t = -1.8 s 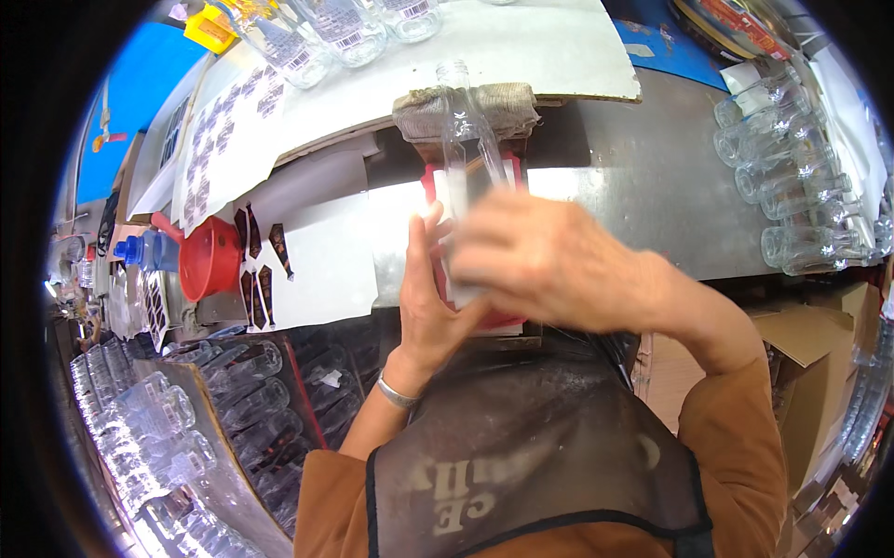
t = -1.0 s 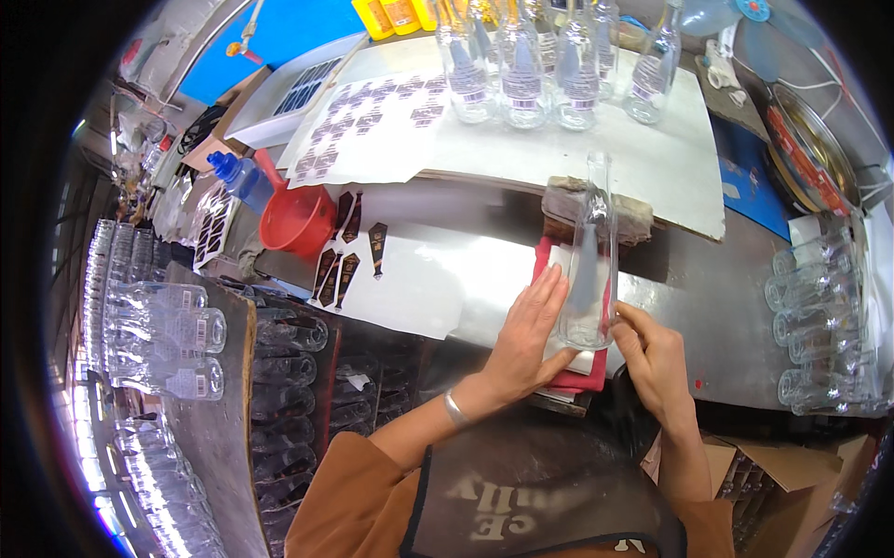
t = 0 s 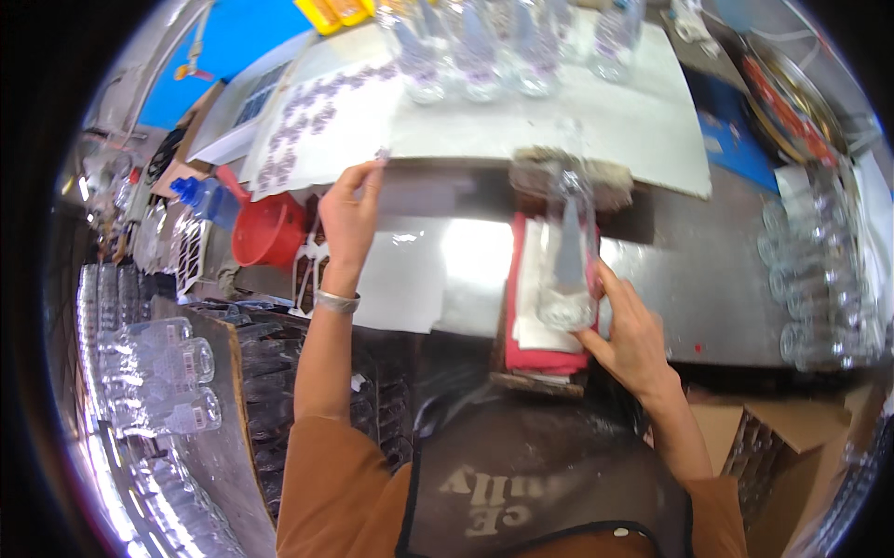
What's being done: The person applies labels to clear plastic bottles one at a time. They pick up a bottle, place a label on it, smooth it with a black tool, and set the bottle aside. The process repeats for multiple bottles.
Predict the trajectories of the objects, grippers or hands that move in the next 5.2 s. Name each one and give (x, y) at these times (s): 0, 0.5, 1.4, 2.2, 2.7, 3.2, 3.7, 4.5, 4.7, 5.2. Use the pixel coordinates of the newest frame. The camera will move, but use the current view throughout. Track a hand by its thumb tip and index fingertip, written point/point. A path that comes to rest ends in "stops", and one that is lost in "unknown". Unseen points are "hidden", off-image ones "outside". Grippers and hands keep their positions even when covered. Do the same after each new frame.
black scraper card: hidden hidden (613, 341) (638, 305) (634, 224) (610, 337) (626, 234) (562, 334) (628, 201) (563, 322)
clear barcode label: (381, 156) (578, 265) (578, 258) (580, 262) (581, 263) (574, 265) (574, 264) (579, 258) (579, 258) (546, 264)
left hand: (378, 172)/(380, 162) (565, 344)/(587, 297) (550, 271)/(563, 219) unknown
right hand: (578, 329)/(601, 261) (572, 327)/(598, 258) (593, 266)/(591, 244) (646, 232)/(621, 238) (630, 230)/(631, 204) (620, 330)/(606, 305) (618, 232)/(609, 210) (588, 271)/(587, 251) (609, 250)/(609, 229) (583, 346)/(583, 334)

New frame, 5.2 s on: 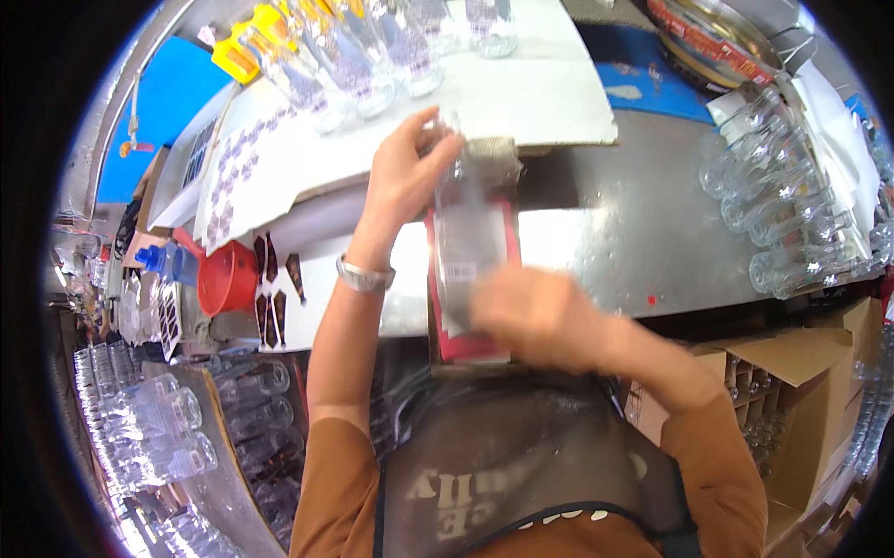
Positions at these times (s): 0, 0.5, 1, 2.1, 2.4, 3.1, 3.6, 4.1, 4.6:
clear bottle: (464, 223) (461, 27) (469, 52) stops
clear bottle: hidden (744, 161) (741, 157) (487, 220) (487, 220) (483, 220) (477, 218) stops
black scraper card: (472, 304) (669, 246) (753, 165) (555, 331) (564, 333) hidden hidden (539, 318) (531, 330)
clear barcode label: (461, 251) (468, 51) (474, 39) hidden hidden hidden hidden hidden hidden
black tie-shaped label: (295, 275) (295, 275) (295, 275) (295, 275) (314, 295) (356, 336) (467, 252) stops
left hand: (457, 140)/(433, 111) outside outside (401, 259)/(373, 221) (348, 270)/(323, 249) (347, 334)/(357, 325) (462, 270)/(479, 248) (464, 242)/(461, 194) (468, 245)/(463, 193)
right hand: (501, 324)/(494, 311) (674, 212)/(658, 211) (761, 121)/(771, 113) (531, 283)/(537, 231) (538, 269)/(536, 233) (516, 311)/(513, 235) (516, 314)/(512, 236) (494, 262)/(505, 215) (486, 267)/(503, 213)

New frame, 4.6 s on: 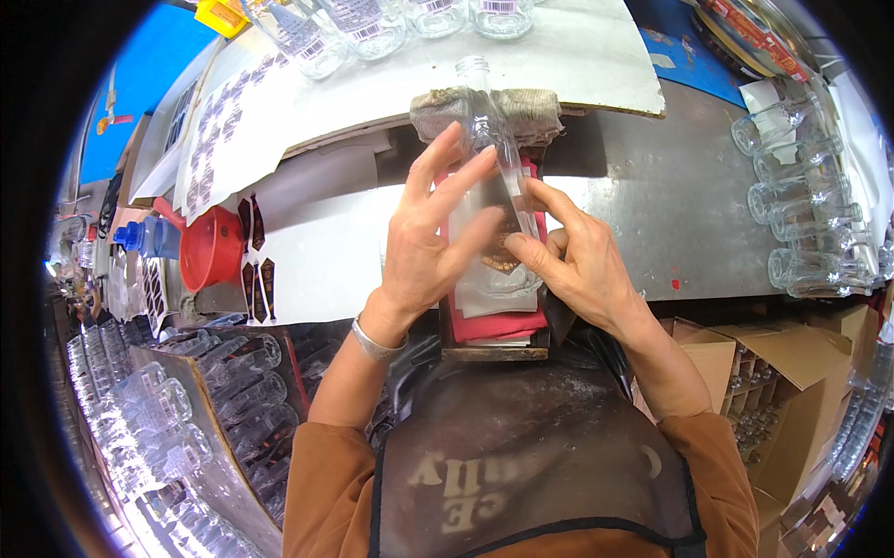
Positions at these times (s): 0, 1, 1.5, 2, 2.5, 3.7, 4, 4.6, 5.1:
clear bottle: (494, 184) (486, 172) (489, 169) (490, 168) (500, 188) (505, 184) (507, 189) (503, 191) (499, 202)
black scraper card: (559, 315) (562, 316) (562, 317) (563, 316) (567, 253) (616, 171) (526, 99) (489, 136) (487, 192)
left hand: (492, 214)/(491, 152) (491, 257)/(458, 182) (484, 248)/(459, 182) (486, 247)/(457, 180) (492, 250)/(458, 186) (500, 253)/(460, 188) (502, 254)/(462, 188) (503, 249)/(462, 187) (513, 293)/(447, 197)
right hand: (513, 241)/(532, 178) (520, 242)/(526, 195) (518, 244)/(527, 193) (520, 244)/(525, 194) (541, 169)/(518, 132) (604, 115)/(589, 107) (529, 93)/(512, 65) (496, 109)/(474, 81) (516, 198)/(498, 173)

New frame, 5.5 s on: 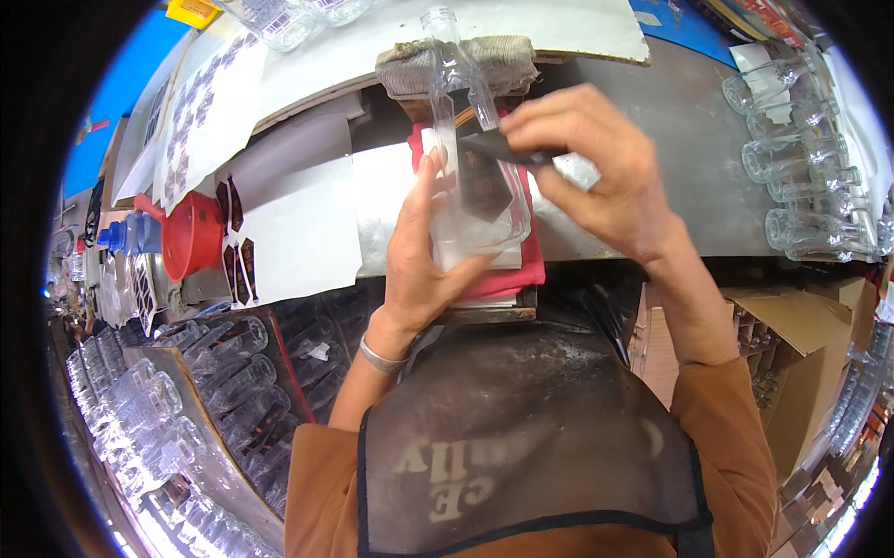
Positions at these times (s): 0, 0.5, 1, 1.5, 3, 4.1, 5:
black scraper card: (506, 146) (568, 236) (546, 256) (549, 248) (542, 152) (524, 134) (502, 64)
black tie-shaped label: (481, 170) (481, 160) (473, 153) (481, 154) (483, 173) stops
left hand: (486, 244)/(428, 153) (475, 208)/(430, 137) (462, 186)/(432, 133) (475, 191)/(435, 134) (439, 91)/(451, 101) (412, 76)/(441, 113) (435, 82)/(460, 113)
right hand: (533, 203)/(519, 186) (539, 167)/(528, 161) (492, 185)/(508, 158) (504, 179)/(508, 159) (505, 80)/(506, 103) (548, 123)/(543, 85) (510, 48)/(505, 22)

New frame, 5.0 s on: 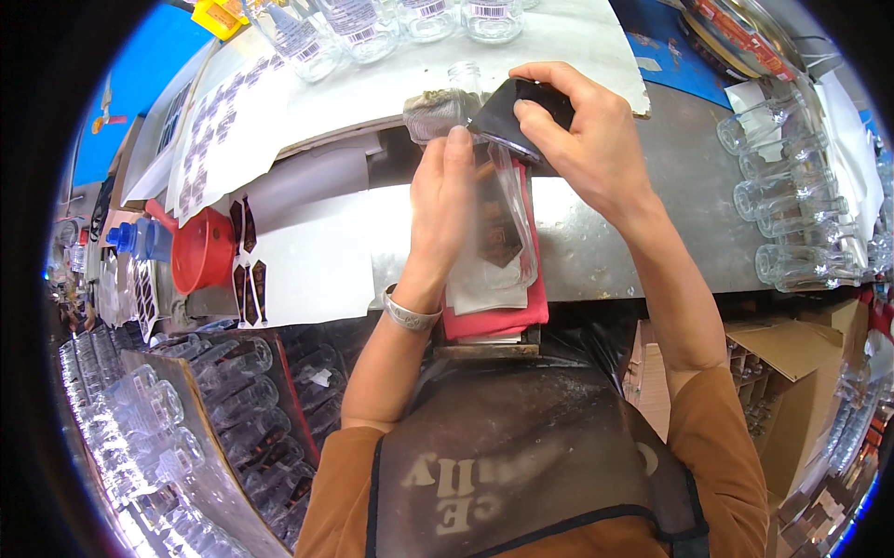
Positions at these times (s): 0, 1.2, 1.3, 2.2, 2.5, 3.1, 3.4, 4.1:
clear bottle: (492, 193) (480, 191) (481, 191) (500, 181) (500, 181) (490, 178) (481, 171) (482, 178)
black scraper card: (517, 117) (546, 322) (551, 284) hidden hidden hidden hidden (560, 288)
black tie-shaped label: (494, 216) (484, 211) (486, 210) (490, 200) (490, 200) (486, 194) hidden hidden
clear barcode label: hidden hidden hidden (202, 182) (204, 183) (311, 156) (489, 190) (489, 217)
left hand: (454, 129)/(473, 158) (511, 278)/(438, 189) (517, 285)/(436, 186) (237, 183)/(203, 184) (222, 203)/(206, 184) (328, 190)/(312, 154) (537, 306)/(500, 215) (484, 236)/(473, 171)
right hand: (525, 102)/(520, 76) (561, 324)/(541, 307) (574, 258)/(547, 261) (582, 241)/(582, 219) (573, 252)/(571, 228) (528, 278)/(532, 207) (518, 278)/(526, 207) (529, 207)/(525, 181)

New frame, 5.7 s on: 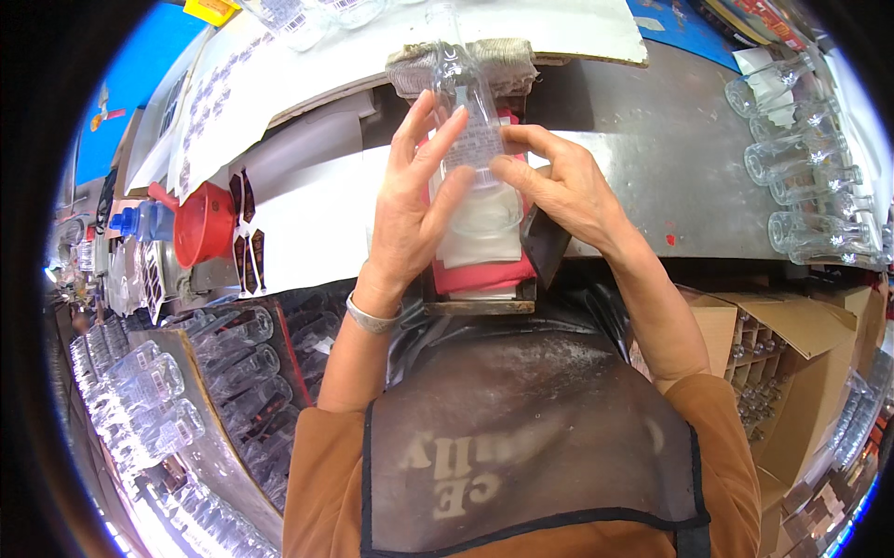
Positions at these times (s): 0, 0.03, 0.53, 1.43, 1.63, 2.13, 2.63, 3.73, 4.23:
clear bottle: (471, 133) (471, 131) (475, 137) (493, 134) (476, 121) (473, 140) (472, 146) outside outside
black scraper card: (548, 248) (548, 247) (526, 112) (425, 38) (434, 188) (507, 138) (462, 78) outside outside
clear barcode label: (475, 153) (475, 153) (482, 158) (509, 147) (499, 152) (477, 164) (474, 163) outside outside
left hand: (468, 173)/(468, 114) (468, 173)/(468, 114) (469, 174)/(468, 114) (517, 222)/(401, 140) (501, 221)/(381, 152) (467, 238)/(437, 154) (468, 239)/(438, 154) (453, 178)/(428, 106) (426, 156)/(409, 107)
right hand: (498, 162)/(500, 137) (501, 159)/(500, 138) (531, 109)/(526, 77) (450, 90)/(432, 68) (454, 182)/(442, 163) (518, 161)/(507, 134) (487, 76)/(471, 41) unknown

